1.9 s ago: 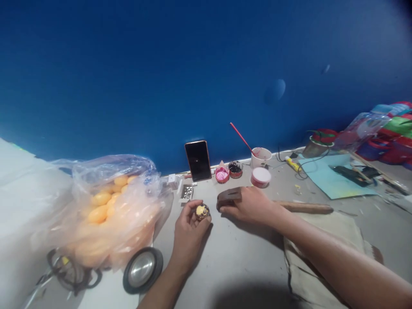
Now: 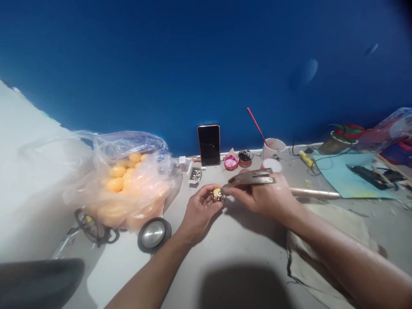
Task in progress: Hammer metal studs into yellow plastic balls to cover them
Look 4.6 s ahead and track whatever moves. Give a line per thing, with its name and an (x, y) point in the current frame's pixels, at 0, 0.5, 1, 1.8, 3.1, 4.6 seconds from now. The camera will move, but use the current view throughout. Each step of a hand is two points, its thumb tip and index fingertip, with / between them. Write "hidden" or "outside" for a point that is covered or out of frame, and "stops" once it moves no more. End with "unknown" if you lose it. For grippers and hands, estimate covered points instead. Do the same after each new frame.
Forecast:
claw hammer with wooden handle: (254, 179) (249, 183) (261, 170) (259, 175) (246, 184) (255, 177)
yellow ball covered in metal studs: (218, 195) (215, 198) (217, 194) (217, 196) (214, 201) (219, 206)
left hand: (225, 204)/(220, 189) (225, 205)/(218, 191) (225, 204)/(221, 188) (227, 206)/(218, 190) (226, 208)/(225, 195) (224, 214)/(225, 189)
right hand: (226, 188)/(233, 183) (224, 193)/(231, 188) (232, 180)/(236, 178) (226, 188)/(234, 183) (224, 193)/(233, 188) (229, 190)/(235, 192)

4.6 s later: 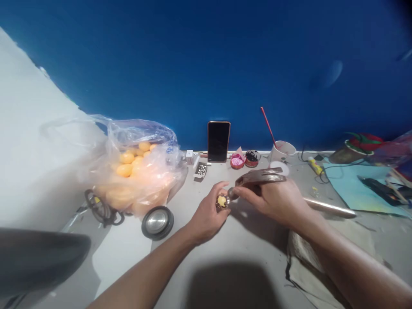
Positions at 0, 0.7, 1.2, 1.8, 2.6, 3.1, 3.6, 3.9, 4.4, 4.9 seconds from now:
claw hammer with wooden handle: (263, 176) (260, 177) (264, 175) (266, 175) (250, 178) (239, 185) (235, 195) (235, 194) (233, 196) (240, 196)
yellow ball covered in metal studs: (223, 202) (222, 196) (224, 197) (222, 194) (215, 187) (208, 187) (208, 186) (208, 188) (209, 188) (219, 189)
left hand: (227, 210)/(230, 186) (231, 205)/(228, 191) (229, 207)/(229, 191) (231, 205)/(229, 189) (220, 186)/(217, 177) (202, 175)/(214, 180) (204, 175)/(212, 178) (200, 173)/(216, 184) (201, 174)/(216, 182) (226, 195)/(221, 179)
right hand: (235, 186)/(240, 189) (232, 185)/(240, 186) (233, 184)/(240, 184) (234, 183)/(241, 181) (237, 183)/(237, 181) (238, 190)/(233, 186) (240, 196)/(237, 189) (242, 198)/(237, 188) (241, 201)/(241, 196) (249, 201)/(248, 196)

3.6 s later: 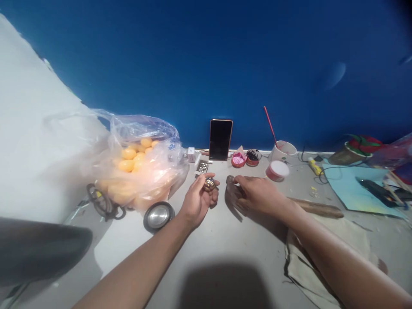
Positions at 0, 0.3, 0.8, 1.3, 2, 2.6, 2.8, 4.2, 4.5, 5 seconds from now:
claw hammer with wooden handle: (236, 192) (236, 192) (234, 194) (241, 194) (295, 207) stops
yellow ball covered in metal studs: (209, 184) (209, 185) (210, 185) (220, 186) (223, 191) (225, 190) (225, 190) (226, 184) stops
left hand: (206, 173)/(213, 176) (202, 170)/(217, 181) (203, 171)/(217, 180) (227, 192)/(222, 176) (232, 201)/(227, 181) (230, 193)/(224, 175) (219, 184)/(226, 181) (226, 187)/(220, 184) (222, 184)/(220, 185) (223, 185)/(223, 185)
right hand: (241, 194)/(238, 187) (243, 196)/(238, 187) (241, 199)/(241, 195) (249, 199)/(249, 194) (230, 189)/(225, 190) (225, 199)/(218, 184) (223, 197)/(217, 182) (226, 192)/(217, 179) (228, 188)/(217, 179) (224, 193)/(225, 183)

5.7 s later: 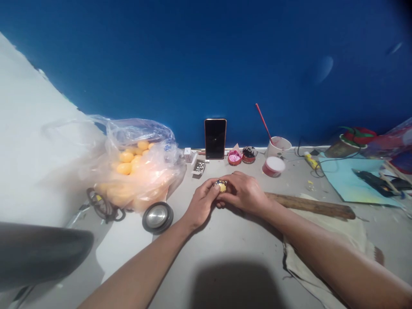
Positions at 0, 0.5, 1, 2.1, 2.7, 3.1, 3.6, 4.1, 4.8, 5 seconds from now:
small metal stud: hidden hidden hidden (221, 170) (230, 177) (232, 177) (230, 182) stops
left hand: (223, 185)/(226, 186) (226, 189)/(225, 191) (227, 191)/(224, 193) (223, 185)/(219, 181) (224, 187)/(218, 179) (226, 190)/(218, 176) stops
right hand: (218, 195)/(218, 185) (224, 170)/(223, 173) (202, 167)/(201, 165) (223, 162)/(229, 169) (229, 180)/(230, 181) (232, 178)/(232, 179) (233, 181)/(233, 182) stops

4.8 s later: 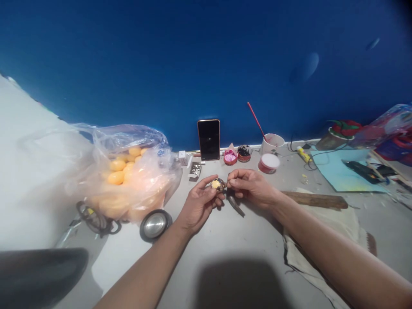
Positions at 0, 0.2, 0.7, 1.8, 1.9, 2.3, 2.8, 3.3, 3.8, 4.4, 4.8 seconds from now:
left hand: (219, 189)/(217, 178) (223, 194)/(217, 177) (226, 197)/(219, 180) (225, 197)/(221, 183) (225, 196)/(221, 183) (225, 197)/(221, 184) (225, 198)/(222, 186) (227, 200)/(223, 187) (229, 200)/(222, 186) (223, 193)/(220, 187) (214, 187)/(213, 182)
right hand: (230, 183)/(230, 183) (229, 184)/(230, 184) (228, 187)/(229, 187) (223, 190)/(226, 191) (223, 190)/(226, 191) (223, 191)/(226, 191) (223, 192)/(227, 192) (223, 195)/(228, 194) (227, 193)/(230, 192) (227, 198)/(226, 196) (234, 184)/(234, 184)

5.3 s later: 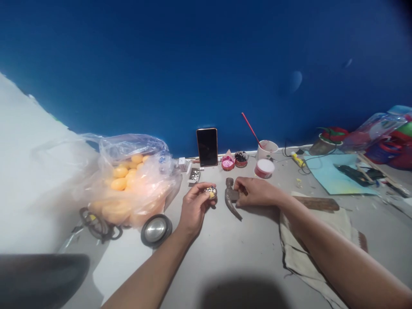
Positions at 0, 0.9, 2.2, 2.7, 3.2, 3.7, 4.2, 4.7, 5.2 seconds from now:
claw hammer with wooden handle: (234, 196) (244, 178) (237, 180) (250, 169) (239, 176) (239, 180) (245, 174) (229, 189) (230, 195)
left hand: (212, 192)/(212, 187) (218, 197)/(210, 185) (224, 203)/(217, 192) (221, 197)/(211, 185) (217, 195)/(208, 184) (223, 202)/(216, 190) (218, 196)/(211, 185) (215, 195)/(207, 183) (212, 192)/(207, 180)
right hand: (239, 205)/(238, 193) (233, 187)/(228, 180) (231, 188)/(230, 187) (237, 179)/(235, 174) (233, 183)/(236, 183) (231, 187)/(230, 183) (234, 181)/(232, 175) (231, 192)/(234, 190) (232, 198)/(231, 190)

